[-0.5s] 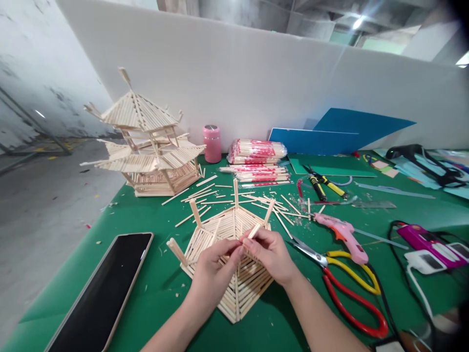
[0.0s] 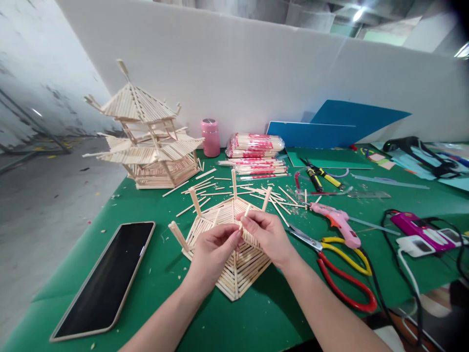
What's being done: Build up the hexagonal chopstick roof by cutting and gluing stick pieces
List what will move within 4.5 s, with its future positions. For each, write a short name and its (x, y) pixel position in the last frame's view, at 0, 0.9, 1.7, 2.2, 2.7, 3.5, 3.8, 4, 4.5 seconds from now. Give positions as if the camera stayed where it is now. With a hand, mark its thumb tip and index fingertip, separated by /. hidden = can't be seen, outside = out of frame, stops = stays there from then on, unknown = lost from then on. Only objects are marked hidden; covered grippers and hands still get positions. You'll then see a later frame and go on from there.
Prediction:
bundle of short wooden sticks: (243, 219) (258, 221) (249, 225) (246, 244) (242, 240) (243, 243) stops
left hand: (242, 233)/(245, 231) (246, 239)/(250, 239) (248, 239)/(252, 241) (246, 232)/(255, 245) (247, 231)/(254, 241) stops
right hand: (243, 219)/(237, 224) (263, 217)/(255, 217) (245, 225)/(238, 233) (250, 223)/(239, 228) (246, 223)/(237, 224) (247, 222)/(237, 224) (246, 223)/(237, 227) (246, 224)/(237, 231) (247, 223)/(240, 231)

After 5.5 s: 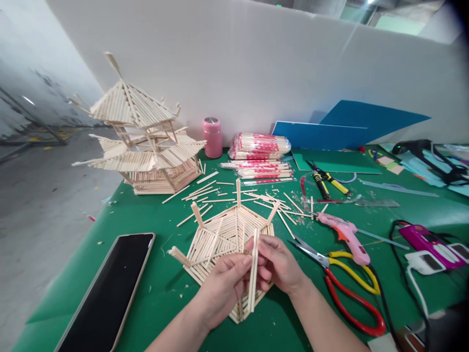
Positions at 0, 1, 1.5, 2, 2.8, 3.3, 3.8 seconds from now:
bundle of short wooden sticks: (254, 270) (243, 245) (243, 247) (246, 258) (240, 255) (257, 270) (271, 295)
pink hot glue gun: (345, 233) (344, 229) (357, 225) (343, 230) (309, 242) (298, 228) (287, 228)
left hand: (255, 259)/(265, 268) (242, 237)/(248, 237) (242, 240)/(246, 238) (244, 248)/(250, 249) (241, 244)/(247, 245) (257, 257)/(262, 265) (276, 277)/(281, 290)
right hand: (257, 244)/(245, 247) (360, 258)/(362, 250) (362, 240)/(359, 240) unknown

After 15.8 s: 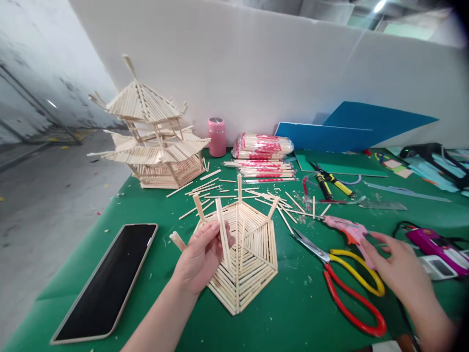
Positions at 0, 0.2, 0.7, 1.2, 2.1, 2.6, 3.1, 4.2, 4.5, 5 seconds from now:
bundle of short wooden sticks: (224, 235) (230, 238) (229, 239) (232, 240) (233, 242) (236, 245) (243, 252) (246, 253) stops
single short wooden stick: (244, 235) (244, 235) (244, 235) hidden hidden (252, 250) stops
left hand: (222, 225)/(224, 225) (228, 228)/(229, 230) (228, 229)/(229, 231) (231, 230)/(232, 232) (233, 230)/(234, 231) (236, 234)/(237, 236) (245, 241)/(245, 241) (246, 242)/(246, 242) stops
right hand: (366, 241)/(370, 239) (325, 240)/(323, 233) (244, 234)/(248, 237) (242, 238)/(247, 235) (250, 236)/(250, 235) (251, 231)/(250, 221) (251, 240)/(255, 235) (252, 243)/(250, 241) stops

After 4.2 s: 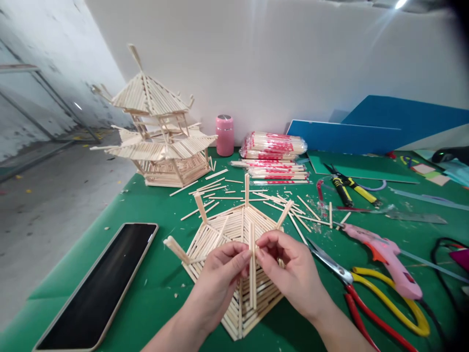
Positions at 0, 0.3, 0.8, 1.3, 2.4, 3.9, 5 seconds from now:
bundle of short wooden sticks: (252, 265) (253, 264) (253, 265) (257, 278) (264, 271) (245, 258) (248, 257)
left hand: (252, 252)/(252, 252) (253, 254)/(253, 254) (254, 255)/(254, 255) (258, 259)/(259, 265) (271, 274)/(269, 277) (246, 242)/(250, 244) (252, 249)/(251, 264)
right hand: (259, 253)/(257, 250) (260, 252)/(260, 248) (259, 252)/(261, 250) (261, 246)/(258, 242) (259, 249)/(266, 260) (248, 277)/(268, 290) (246, 276)/(269, 291)

